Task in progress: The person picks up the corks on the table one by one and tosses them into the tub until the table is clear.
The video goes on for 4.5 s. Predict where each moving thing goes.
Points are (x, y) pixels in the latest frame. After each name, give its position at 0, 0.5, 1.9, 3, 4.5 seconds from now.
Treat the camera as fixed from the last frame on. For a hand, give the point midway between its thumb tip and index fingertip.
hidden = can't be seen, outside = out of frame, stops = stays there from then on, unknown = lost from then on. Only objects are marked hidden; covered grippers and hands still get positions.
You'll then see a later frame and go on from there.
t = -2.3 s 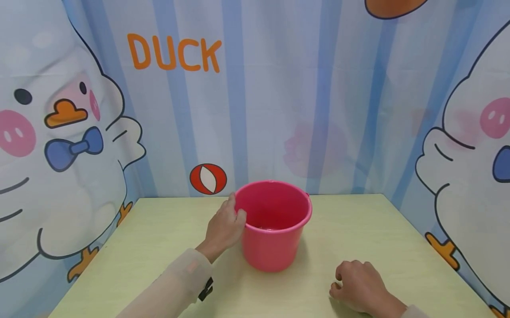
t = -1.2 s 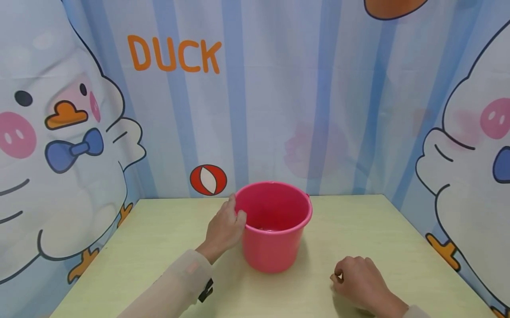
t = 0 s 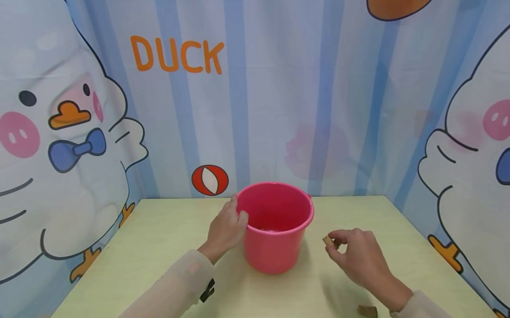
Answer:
tan cork: (328, 241) (326, 230) (305, 207) (290, 210) hidden
right hand: (319, 236) (316, 224) (296, 204) (284, 209) (289, 205)

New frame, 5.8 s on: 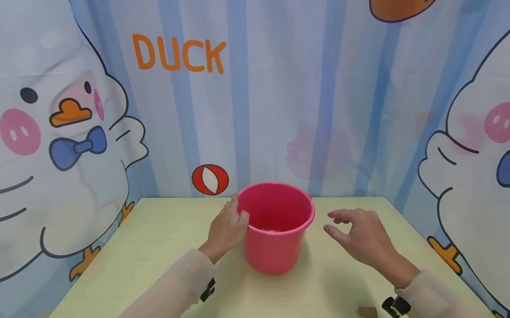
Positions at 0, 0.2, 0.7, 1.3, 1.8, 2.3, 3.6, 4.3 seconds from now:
tan cork: (367, 312) (367, 312) (367, 312) (367, 312) (367, 312) hidden (359, 297) (346, 270)
right hand: (320, 217) (324, 222) (330, 237) (336, 264) (346, 281) (349, 292) (348, 288) (335, 266)

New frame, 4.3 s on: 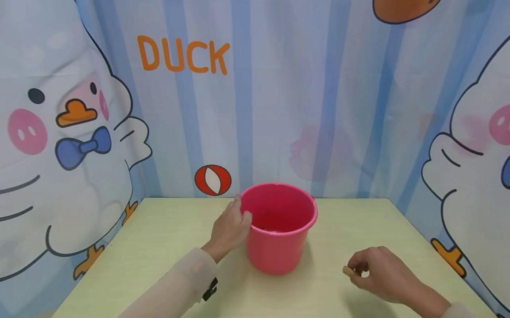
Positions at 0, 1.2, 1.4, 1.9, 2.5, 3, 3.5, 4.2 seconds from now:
tan cork: (349, 271) (331, 233) (329, 230) (323, 220) (310, 211) (302, 210) (298, 211) (290, 213)
right hand: (338, 268) (321, 230) (320, 226) (314, 217) (303, 209) (296, 210) (292, 211) (285, 214)

